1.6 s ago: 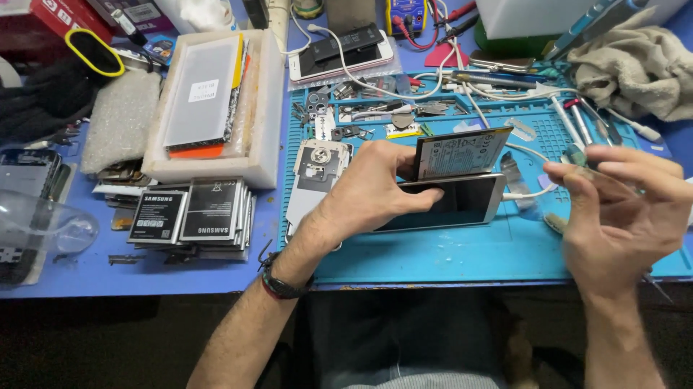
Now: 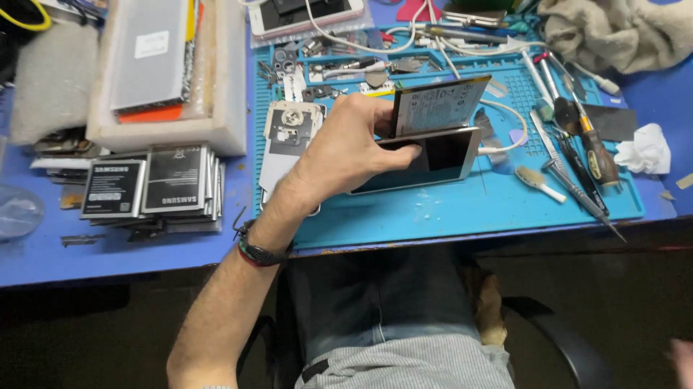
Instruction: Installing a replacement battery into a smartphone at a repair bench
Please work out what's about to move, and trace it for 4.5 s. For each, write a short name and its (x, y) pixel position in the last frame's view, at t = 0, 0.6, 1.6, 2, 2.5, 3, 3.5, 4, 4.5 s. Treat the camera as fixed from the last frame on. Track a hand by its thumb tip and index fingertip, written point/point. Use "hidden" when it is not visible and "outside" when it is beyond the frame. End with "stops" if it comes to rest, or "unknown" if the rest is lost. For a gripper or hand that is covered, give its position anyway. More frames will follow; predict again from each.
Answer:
left hand: (418, 147)/(425, 134) (416, 148)/(423, 135) (417, 147)/(425, 134) (417, 148)/(424, 135) (417, 147)/(425, 137) (417, 148)/(426, 134) (417, 148)/(416, 142) (416, 147)/(415, 143) (411, 152)/(395, 147)
right hand: (646, 331)/(642, 329) (550, 106)/(549, 97) (479, 126)/(480, 121) (478, 127)/(480, 121) (478, 127)/(480, 122) (479, 127)/(481, 121) (478, 128)/(481, 123) (479, 128)/(481, 122) (426, 175)/(427, 145)

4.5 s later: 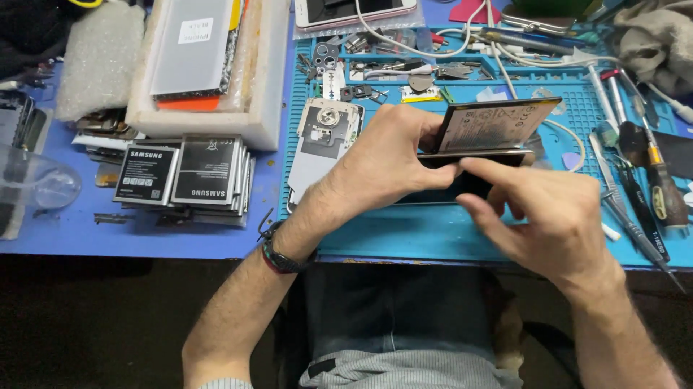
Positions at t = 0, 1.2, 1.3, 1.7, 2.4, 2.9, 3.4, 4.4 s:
left hand: (452, 168)/(435, 162) (460, 167)/(450, 163) stops
right hand: (465, 194)/(471, 162) (483, 180)/(486, 163) (524, 162)/(521, 158) (506, 168)/(514, 154) (486, 176)/(500, 155) stops

